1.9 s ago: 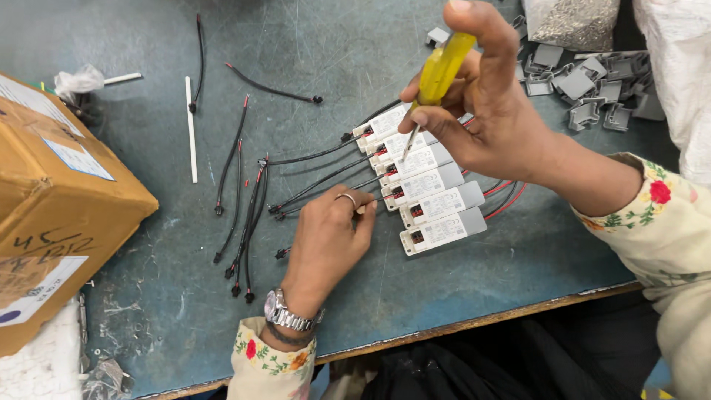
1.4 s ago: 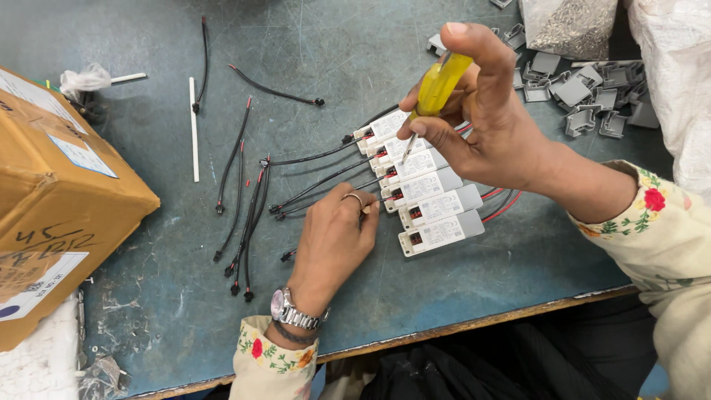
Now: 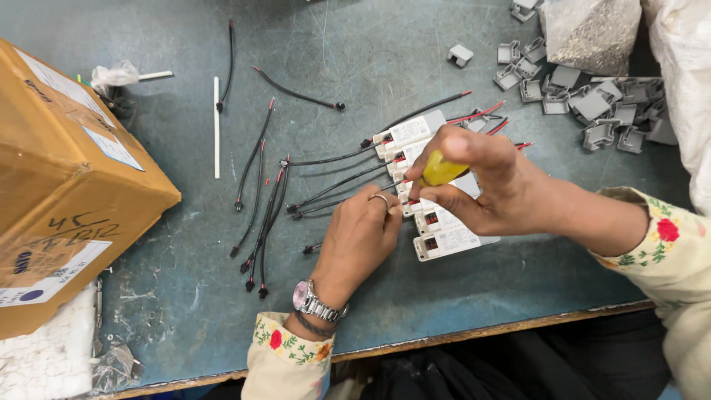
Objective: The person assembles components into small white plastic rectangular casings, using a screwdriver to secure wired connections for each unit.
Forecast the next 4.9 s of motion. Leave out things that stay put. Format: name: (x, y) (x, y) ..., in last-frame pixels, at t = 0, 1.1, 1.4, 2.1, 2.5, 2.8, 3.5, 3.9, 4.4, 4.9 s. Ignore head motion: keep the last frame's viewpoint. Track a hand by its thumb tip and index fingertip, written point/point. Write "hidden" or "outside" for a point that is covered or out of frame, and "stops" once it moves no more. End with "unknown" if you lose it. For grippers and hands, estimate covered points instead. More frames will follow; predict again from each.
yellow-handled screwdriver: (437, 172) (441, 144) (449, 132) (464, 130) (454, 141) (454, 144) (507, 177) (485, 181) (480, 180) (475, 187)
black connector cable: (295, 94) (272, 71) (289, 82) (359, 234) (371, 240) (362, 240) (362, 233) stops
left hand: (398, 210)/(393, 207) (283, 55)/(274, 57) (325, 64)/(324, 73) (402, 225)/(396, 219) (407, 236)/(404, 230) (410, 236)/(405, 231) (414, 237)/(407, 234) (413, 237)/(412, 228) stops
right hand: (430, 194)/(441, 138) (433, 175)/(443, 107) (437, 163)/(451, 72) (448, 163)/(481, 68) (438, 171)/(456, 95) (439, 173)/(457, 100) (484, 209)/(472, 171) (465, 202)/(480, 148) (461, 202)/(481, 134) (459, 210)/(474, 160)

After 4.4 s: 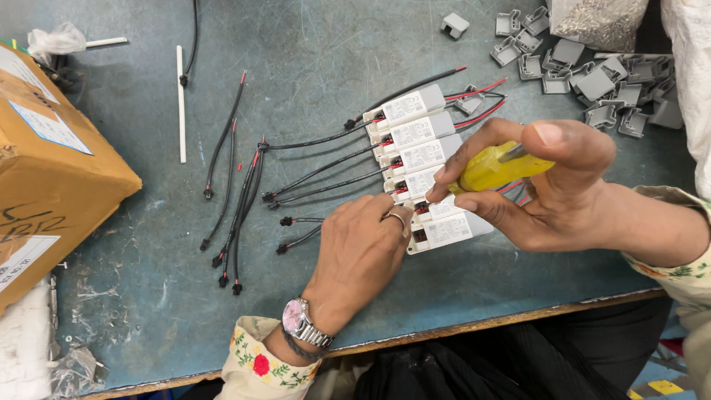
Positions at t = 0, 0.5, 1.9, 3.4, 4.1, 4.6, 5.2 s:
yellow-handled screwdriver: (487, 172) (480, 179) (497, 189) (505, 186) (500, 152) (498, 154) (494, 202)
black connector cable: (344, 219) (345, 217) (355, 228) (347, 222) stops
black connector cable: (239, 213) (239, 213) (239, 213) (208, 171) (364, 252) (353, 251) (345, 253)
left hand: (406, 226)/(402, 218) (406, 223)/(402, 215) (386, 219)/(376, 222) (213, 133)/(209, 139) (402, 243)/(400, 234) (399, 249)/(399, 242) (396, 251)/(394, 246)
right hand: (460, 194)/(496, 118) (457, 201)/(486, 151) (477, 214)/(513, 173) (481, 207)/(511, 155) (474, 183)/(528, 104) (473, 180)/(520, 108) (470, 225)/(541, 166)

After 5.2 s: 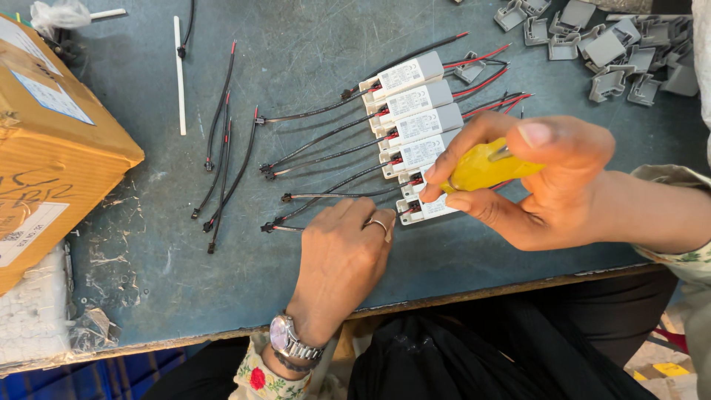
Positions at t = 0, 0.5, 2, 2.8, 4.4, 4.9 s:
yellow-handled screwdriver: (480, 170) (464, 178) (451, 189) (466, 194) (216, 120) (216, 120)
white rectangular casing with wires: (435, 208) (435, 208) (435, 208) (435, 208) (435, 208) (456, 212)
black connector cable: (337, 226) (335, 225) (332, 217) (331, 217) (336, 207) (349, 212)
small grey plastic cap: outside outside outside outside hidden (490, 201)
left hand: (390, 224)/(388, 219) (385, 230)/(387, 220) (395, 220)/(390, 216) (385, 221)/(379, 219) (406, 235)/(399, 198) (406, 230)/(401, 224)
right hand: (460, 196)/(521, 126) (452, 201)/(499, 140) (446, 213)/(471, 161) (450, 214)/(470, 183) unknown

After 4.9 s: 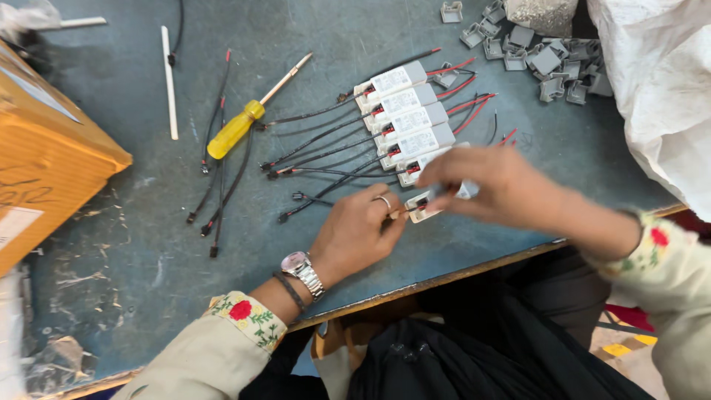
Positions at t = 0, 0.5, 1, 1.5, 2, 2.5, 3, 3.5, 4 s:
white rectangular casing with wires: (439, 200) (442, 207) (444, 209) (447, 209) (440, 220) (446, 220) (454, 223) stops
black connector cable: (350, 210) (353, 212) (356, 216) (356, 220) hidden hidden hidden (375, 245) (375, 245)
small grey plastic cap: (461, 190) (425, 210) (427, 216) (424, 216) hidden hidden hidden (426, 237) (426, 237)
left hand: (403, 218)/(397, 214) (404, 217)/(400, 212) (408, 223)/(400, 217) (407, 223)/(394, 219) (422, 234)/(405, 242) (421, 230)/(407, 239) (420, 227)/(404, 239) (395, 248)/(371, 248) (356, 229)/(346, 222)
right hand: (432, 204)/(425, 177) (438, 229)/(420, 199) (438, 231)/(420, 204) (438, 226)/(422, 210) (433, 234)/(423, 222) (432, 241)/(419, 215) (430, 239)/(421, 214) (348, 155)/(338, 142) (296, 77)/(292, 67)

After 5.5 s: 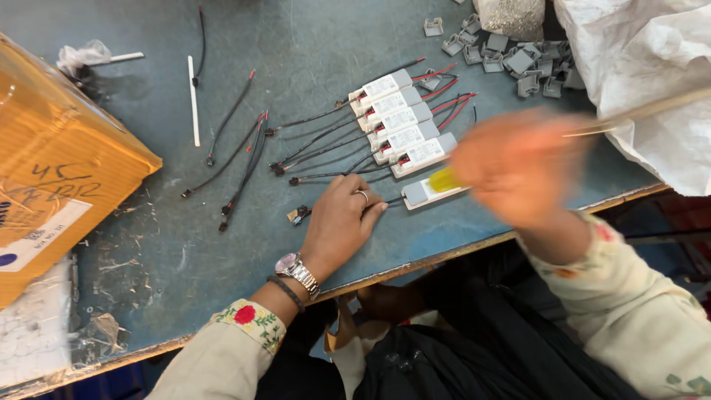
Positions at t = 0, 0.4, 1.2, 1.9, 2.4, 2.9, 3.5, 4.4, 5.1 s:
yellow-handled screwdriver: (517, 156) (501, 134) (585, 145) (514, 186) (495, 196) stops
left hand: (382, 208)/(379, 203) (380, 208)/(374, 205) (427, 210)/(435, 187) (159, 130)/(53, 44) (391, 279)/(397, 217) (380, 291)/(390, 232) (389, 283)/(409, 239) (392, 267)/(398, 245) (464, 282)/(448, 253)
right hand: (463, 138)/(460, 174) (474, 121)/(466, 162) (577, 146)/(556, 147) (480, 194)/(477, 184) (460, 197)/(458, 188) (454, 209)/(445, 197) (465, 201)/(455, 191) (473, 201)/(454, 186) (466, 215)/(464, 200)

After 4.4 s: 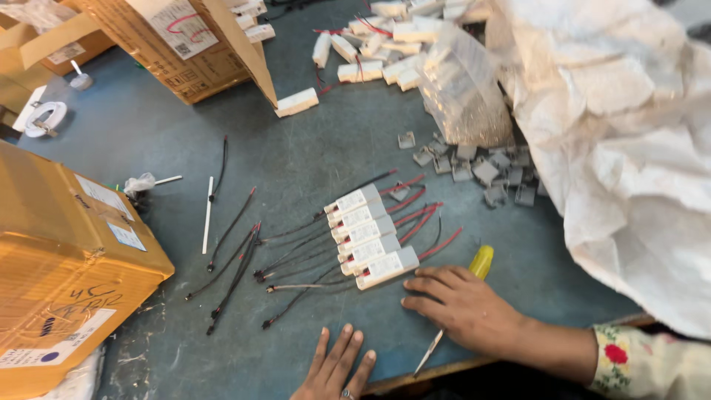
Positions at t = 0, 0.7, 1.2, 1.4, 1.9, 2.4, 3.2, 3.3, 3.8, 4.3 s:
yellow-handled screwdriver: (457, 308) (457, 308) (447, 330) (469, 335) (459, 323) (442, 282) (402, 291) stops
handful of grey plastic caps: (498, 174) (498, 174) (498, 174) (498, 174) (498, 174) (498, 174) (430, 211) (423, 226) (395, 236) (395, 236)
small grey plastic cap: hidden hidden hidden hidden hidden hidden hidden hidden (422, 217) (375, 287)
left hand: (362, 376)/(368, 352) outside/(436, 358) outside outside (330, 288)/(326, 275) (354, 293)/(344, 266) (350, 312)/(345, 280) (343, 318)/(336, 285) (352, 308)/(350, 300) (357, 301)/(357, 292)
right hand: (433, 316)/(408, 301) (423, 333)/(418, 317) (420, 337)/(426, 277) (452, 344)/(430, 292) (463, 328)/(446, 307) (445, 282)/(440, 252) (422, 227)/(411, 199) (420, 230)/(407, 205) (426, 223)/(417, 210) (391, 295)/(369, 279)

